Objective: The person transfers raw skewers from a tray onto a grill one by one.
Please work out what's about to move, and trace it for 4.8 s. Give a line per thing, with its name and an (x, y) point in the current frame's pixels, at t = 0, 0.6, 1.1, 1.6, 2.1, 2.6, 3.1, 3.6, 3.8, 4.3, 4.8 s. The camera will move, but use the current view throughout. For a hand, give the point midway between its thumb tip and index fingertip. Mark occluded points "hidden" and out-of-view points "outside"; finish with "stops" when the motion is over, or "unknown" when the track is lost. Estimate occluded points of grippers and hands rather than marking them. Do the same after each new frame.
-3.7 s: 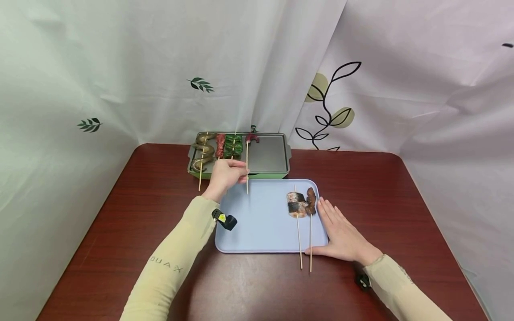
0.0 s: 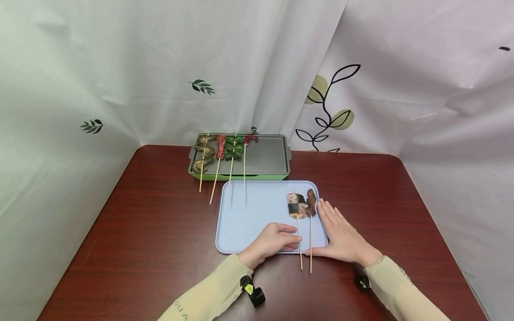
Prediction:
seaweed-wrapped fish skewer: (297, 212) (297, 211) (295, 211) (293, 207) (287, 195) (277, 175) (266, 155) (261, 156) stops
left hand: (298, 238) (298, 236) (296, 236) (291, 235) (284, 224) (274, 204) (264, 178) (259, 175) (258, 174) (256, 174) (262, 166)

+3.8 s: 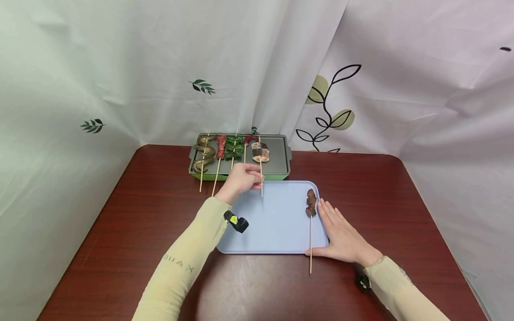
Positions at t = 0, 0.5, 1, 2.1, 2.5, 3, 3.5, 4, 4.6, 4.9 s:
brown meat skewer: (311, 213) (311, 213) (311, 213) (311, 213) (311, 213) (311, 213) (311, 212) (309, 210) (303, 200) (298, 185)
left hand: (258, 174) (256, 174) (262, 166) (280, 217) (296, 231) (310, 232) (311, 233) (308, 231) (300, 223) (294, 209)

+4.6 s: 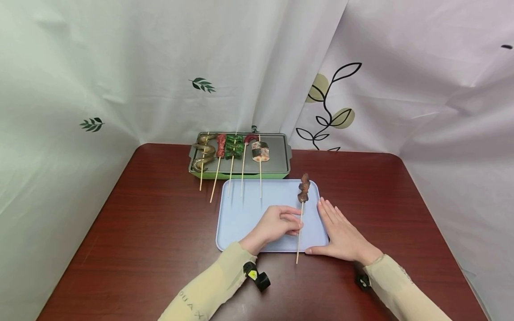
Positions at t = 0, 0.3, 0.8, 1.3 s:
brown meat skewer: (303, 199) (298, 184) (284, 172) (278, 149)
left hand: (301, 222) (294, 208) (282, 195) (276, 169)

